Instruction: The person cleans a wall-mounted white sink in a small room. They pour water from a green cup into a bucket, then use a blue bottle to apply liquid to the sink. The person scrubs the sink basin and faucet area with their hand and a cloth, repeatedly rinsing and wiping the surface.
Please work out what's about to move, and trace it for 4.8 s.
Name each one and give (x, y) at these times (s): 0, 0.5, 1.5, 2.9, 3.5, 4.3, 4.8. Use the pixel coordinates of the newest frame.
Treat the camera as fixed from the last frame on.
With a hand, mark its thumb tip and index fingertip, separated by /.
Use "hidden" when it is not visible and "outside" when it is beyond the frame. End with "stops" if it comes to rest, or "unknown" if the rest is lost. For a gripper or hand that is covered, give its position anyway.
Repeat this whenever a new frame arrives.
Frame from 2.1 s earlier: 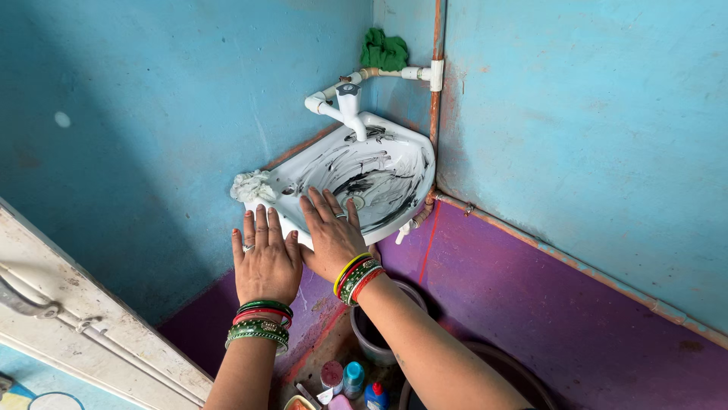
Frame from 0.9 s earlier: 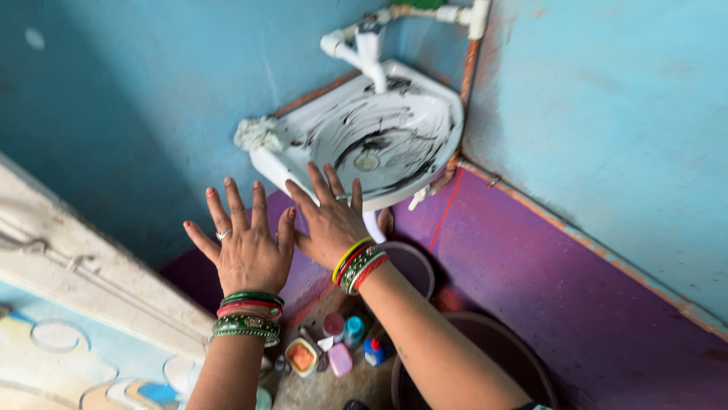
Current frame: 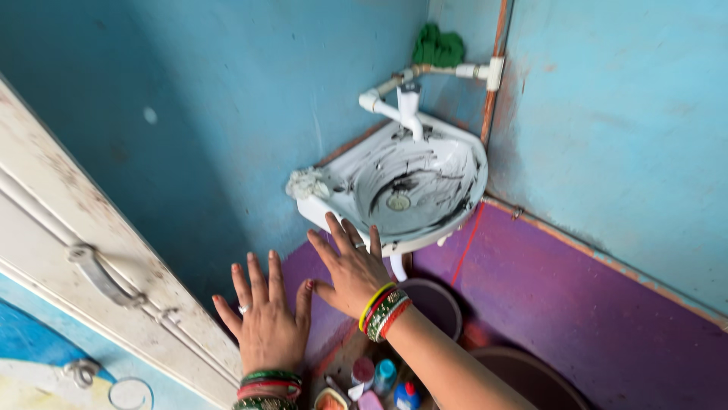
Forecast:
left hand: (308, 283)/(268, 253) (293, 285)/(257, 249) (319, 364)/(288, 338) outside/(242, 395) outside/(344, 367) outside/(488, 409) outside/(454, 367)
right hand: (316, 288)/(313, 231) (293, 295)/(282, 248) (327, 363)/(321, 316) (351, 404)/(340, 360) outside outside outside

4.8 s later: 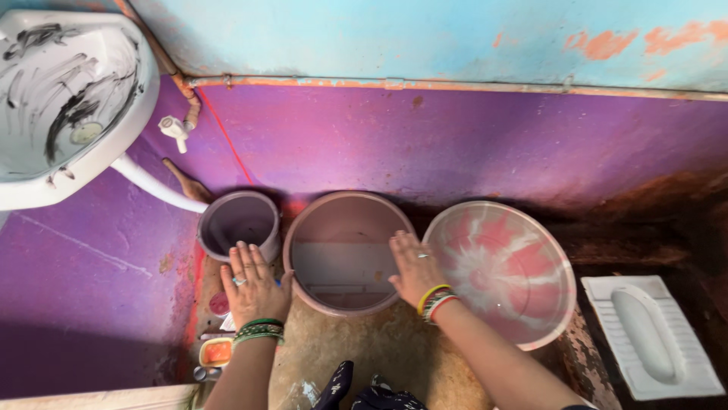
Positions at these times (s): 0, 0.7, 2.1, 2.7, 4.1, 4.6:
lime green plastic mug: hidden outside outside outside (483, 315) (374, 253)
left hand: (291, 271)/(249, 245) (348, 243)/(342, 206) (533, 363)/(554, 334) (501, 375)/(518, 352) (441, 338)/(445, 312) (347, 270)/(336, 251)
right hand: (393, 278)/(396, 237) (412, 280)/(445, 248) (556, 397)/(574, 405) (521, 372)/(536, 380) (538, 355)/(520, 347) (371, 260)/(374, 257)

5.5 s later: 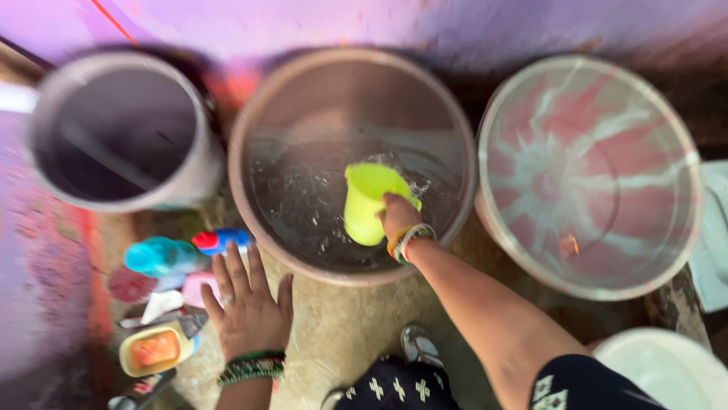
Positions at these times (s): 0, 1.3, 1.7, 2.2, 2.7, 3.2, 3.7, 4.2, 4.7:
lime green plastic mug: (373, 203) hidden hidden hidden hidden hidden hidden outside outside
crumpled white cloth: hidden hidden hidden hidden hidden hidden hidden outside (268, 365)

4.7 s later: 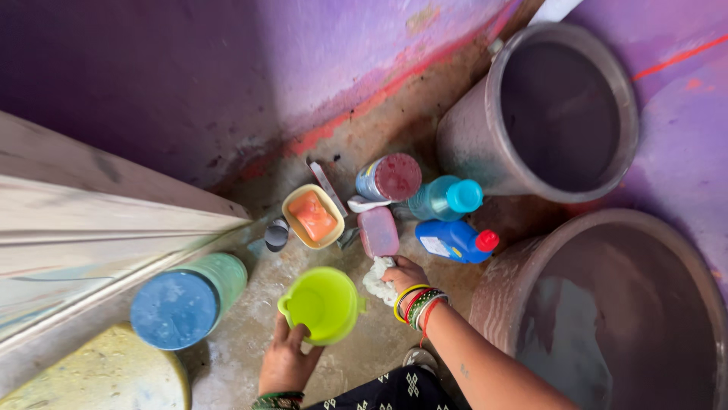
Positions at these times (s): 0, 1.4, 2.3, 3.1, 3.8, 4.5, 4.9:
lime green plastic mug: (322, 305) (286, 325) (286, 325) (286, 325) hidden hidden hidden
crumpled white cloth: (381, 280) (381, 337) (478, 277) outside hidden hidden hidden
blue cleaner bottle: (448, 240) (448, 240) (448, 232) (608, 383) hidden hidden hidden
red bottle cap: (487, 240) (487, 240) (476, 234) (711, 365) hidden hidden hidden
left hand: (323, 345)/(308, 330) (339, 385)/(330, 366) (430, 372)/(414, 336) outside/(489, 299) unknown
right hand: (384, 275)/(380, 259) (395, 326)/(381, 305) (470, 250)/(489, 227) outside/(651, 324) unknown

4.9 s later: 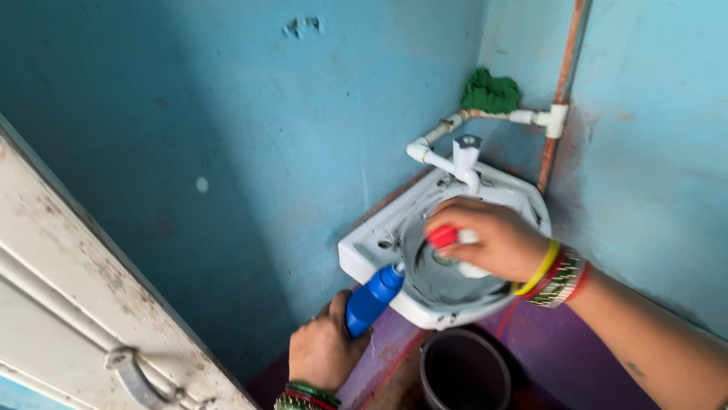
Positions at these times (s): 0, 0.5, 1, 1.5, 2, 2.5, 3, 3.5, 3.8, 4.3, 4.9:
crumpled white cloth: (470, 253) (500, 281) (525, 295) (525, 291) (515, 232) (475, 198) (471, 214) (458, 219) (463, 214) (474, 210) (474, 213)
blue cleaner bottle: (359, 311) (366, 288) (322, 265) (378, 236) (405, 228) (402, 226) (380, 233) (378, 236) (381, 230) (393, 227) (393, 226)
red bottle cap: (441, 237) (478, 255) (503, 269) (507, 266) (480, 199) (435, 186) (421, 192) (412, 198) (422, 195) (430, 193) (428, 194)
left hand: (366, 334)/(350, 290) (368, 289)/(363, 265) (362, 263)/(360, 244) (389, 237)/(388, 221) (419, 249)/(391, 224) (415, 248)/(389, 220) (395, 253)/(369, 222) (392, 257)/(365, 225) (394, 251)/(367, 220) (404, 251)/(377, 219) (404, 252)/(378, 220)
right hand: (442, 256)/(432, 231) (479, 270)/(473, 243) (505, 282)/(500, 259) (505, 278)/(502, 255) (486, 216)/(477, 185) (452, 204)/(429, 180) (440, 223)/(414, 179) (418, 210)/(446, 203) (426, 212)/(416, 187) (448, 209)/(432, 186) (433, 214)/(429, 188)

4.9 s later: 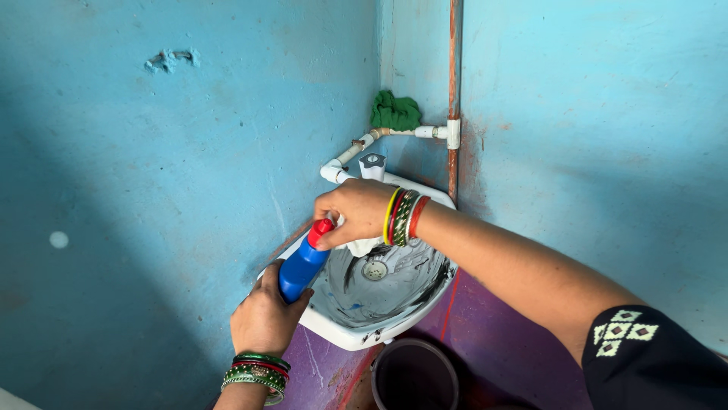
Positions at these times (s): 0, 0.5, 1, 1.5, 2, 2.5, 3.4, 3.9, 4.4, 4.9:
crumpled white cloth: (362, 245) (359, 257) (350, 270) (366, 340) (393, 372) hidden hidden outside outside outside
blue cleaner bottle: (301, 269) (297, 274) (294, 277) (312, 348) outside outside outside outside outside outside
red bottle cap: (321, 232) (319, 237) (316, 241) (326, 300) outside outside outside outside (350, 403) (354, 404)
left hand: (311, 294)/(282, 265) (308, 297)/(277, 266) (302, 299)/(273, 271) (335, 362)/(294, 334) outside outside outside outside outside outside
right hand: (316, 253)/(320, 226) (322, 251)/(321, 230) (311, 254)/(334, 238) (312, 330)/(339, 301) outside/(388, 407) outside outside outside (349, 408)/(356, 402) outside/(355, 398)

